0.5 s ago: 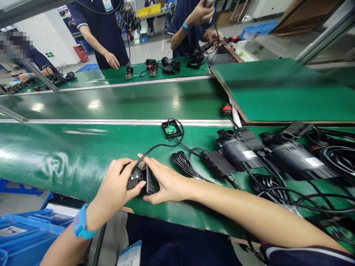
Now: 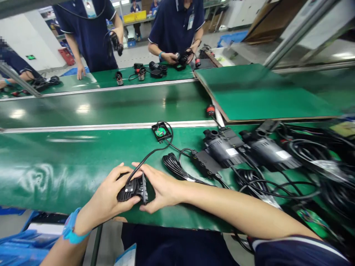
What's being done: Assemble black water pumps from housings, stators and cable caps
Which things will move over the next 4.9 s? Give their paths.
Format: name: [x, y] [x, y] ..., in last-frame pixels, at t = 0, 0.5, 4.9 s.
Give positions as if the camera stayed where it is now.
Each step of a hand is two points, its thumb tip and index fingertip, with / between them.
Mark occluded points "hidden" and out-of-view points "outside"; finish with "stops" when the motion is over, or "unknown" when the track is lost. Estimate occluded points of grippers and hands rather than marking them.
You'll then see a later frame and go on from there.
black pump housing: [140, 188] [137, 194] [191, 147]
left hand: [135, 191]/[139, 170] [134, 200]/[125, 183] unknown
right hand: [139, 212]/[130, 162] [139, 216]/[130, 180] [191, 168]/[190, 148]

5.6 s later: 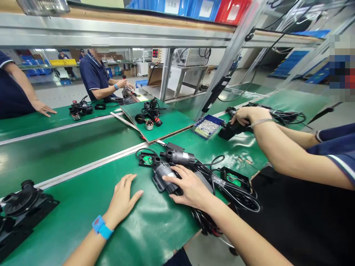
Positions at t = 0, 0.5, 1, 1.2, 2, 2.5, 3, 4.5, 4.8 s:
black pump housing: [165, 177] [162, 179] [161, 179] [161, 179] [170, 175] [181, 162] stops
black pump housing: [29, 205] hidden hidden hidden hidden hidden hidden [5, 228] [13, 236]
copper-wound stator: [149, 125] [149, 125] [149, 125] [149, 125] [149, 125] [149, 125] [148, 134] [72, 239] [85, 227]
coiled black cable with power adapter: [151, 109] [151, 109] [151, 109] [151, 109] [151, 109] [151, 109] [152, 108] [150, 170] [150, 170]
black power adapter with red plug: [175, 149] [175, 149] [179, 144] [192, 140] [207, 142] hidden hidden hidden hidden
left hand: [141, 190]/[138, 175] [156, 158]/[154, 151] [149, 137]/[146, 134] [147, 140]/[147, 140] [175, 188]/[156, 161] [162, 136]/[152, 127] [151, 135]/[149, 137] [40, 203]/[25, 183] [53, 223]/[42, 220]
right hand: [173, 193]/[164, 178] [183, 149]/[181, 142] [179, 150]/[174, 143] [192, 144]/[185, 137] [208, 143]/[208, 138] [164, 123]/[165, 120] [152, 111]/[155, 106] [87, 246]/[78, 216] [85, 238]/[88, 216]

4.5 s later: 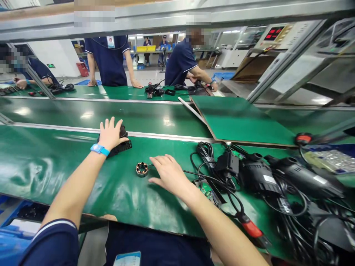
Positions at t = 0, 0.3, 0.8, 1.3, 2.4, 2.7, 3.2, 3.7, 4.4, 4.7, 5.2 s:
black pump housing: [120, 140] [125, 147] [131, 173] [154, 170] [165, 178] [164, 181] [164, 182] [169, 185] [174, 179] [176, 181] [177, 186]
copper-wound stator: [142, 170] [148, 168] [160, 163] [157, 170] [167, 176] [166, 179] hidden hidden hidden hidden hidden
ribbed black cable cap: hidden hidden hidden hidden [201, 154] [187, 159] [188, 162] [185, 170] [182, 174] [183, 175] [182, 178]
left hand: [127, 140]/[124, 124] [132, 154]/[128, 149] [140, 171]/[130, 163] [158, 173]/[143, 157] [175, 186]/[172, 181] [173, 188]/[171, 182] [172, 190]/[173, 188] [174, 177]/[172, 141] [181, 184]/[179, 171] [183, 186]/[185, 172] [166, 185]/[172, 164]
right hand: [149, 180]/[148, 159] [147, 175]/[151, 164] [156, 173]/[164, 155] [153, 177]/[168, 174] [178, 169]/[187, 139] [170, 173]/[174, 145] [181, 179]/[169, 150] [178, 189]/[167, 159] [175, 190]/[173, 162] [174, 192]/[175, 164] [172, 198]/[184, 172]

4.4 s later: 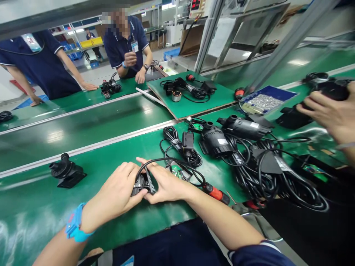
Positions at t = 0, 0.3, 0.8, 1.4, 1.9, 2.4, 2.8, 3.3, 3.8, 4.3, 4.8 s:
black pump housing: [144, 183] [146, 185] [150, 187] [151, 152] [171, 148] stops
copper-wound stator: [176, 95] [176, 95] [176, 95] [176, 95] [176, 95] [178, 95] [171, 101] [140, 95] [93, 148] [89, 194] [93, 209]
ribbed black cable cap: [168, 89] [168, 89] [168, 89] [168, 89] [168, 89] [168, 89] [168, 89] [149, 87] [111, 141] [108, 196] hidden
coiled black cable with power adapter: [194, 89] [194, 89] [194, 89] [194, 89] [194, 89] [191, 88] [191, 89] [182, 47] [140, 115] [125, 195] [125, 195]
left hand: [147, 189]/[144, 174] [149, 190]/[149, 173] [141, 191]/[136, 169] [148, 165]/[153, 153] [166, 131]/[165, 122] [185, 99]/[182, 93] [177, 100]/[176, 96] [138, 92]/[137, 96] [97, 148]/[87, 149] [92, 204]/[87, 181] [93, 228]/[94, 198]
right hand: [145, 195]/[136, 168] [145, 198]/[139, 169] [146, 205]/[147, 174] [203, 188]/[192, 177] [228, 110]/[224, 107] [192, 97]/[202, 87] [195, 100]/[201, 92] [185, 58]/[185, 64] [149, 126]/[150, 127] [143, 207]/[139, 180] [110, 203]/[98, 196]

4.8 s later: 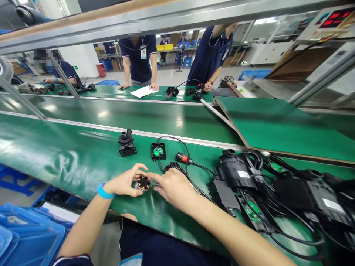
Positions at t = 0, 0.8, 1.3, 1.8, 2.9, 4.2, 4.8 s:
black pump housing: [127, 143] [133, 171] [140, 194] [136, 199] [153, 200] [147, 199] [150, 199]
copper-wound stator: [143, 183] [152, 188] [147, 188] [136, 202] [153, 202] hidden hidden
ribbed black cable cap: hidden hidden hidden hidden [163, 182] [156, 183] [158, 183]
left hand: [140, 197]/[147, 174] [127, 161]/[121, 151] [151, 202]/[130, 185] [141, 204]/[128, 189] [159, 210]/[158, 199] [155, 209]/[155, 207] [156, 212]/[159, 206]
right hand: [158, 187]/[149, 174] [159, 195]/[153, 191] [156, 194]/[150, 190] [140, 219]/[136, 211] [156, 206]/[160, 164] [152, 198]/[151, 162] [158, 197]/[152, 162]

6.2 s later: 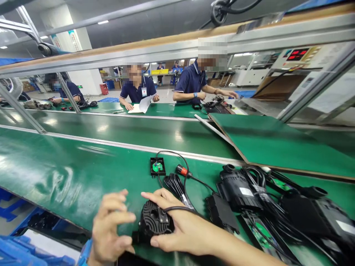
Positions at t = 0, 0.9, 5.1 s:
black pump housing: [145, 235] [141, 223] [149, 190]
ribbed black cable cap: [156, 219] [145, 220] hidden
left hand: [132, 237]/[139, 215] [154, 244]/[150, 208] [149, 133]/[146, 132]
right hand: [154, 244]/[141, 191] [145, 249]/[150, 203] unknown

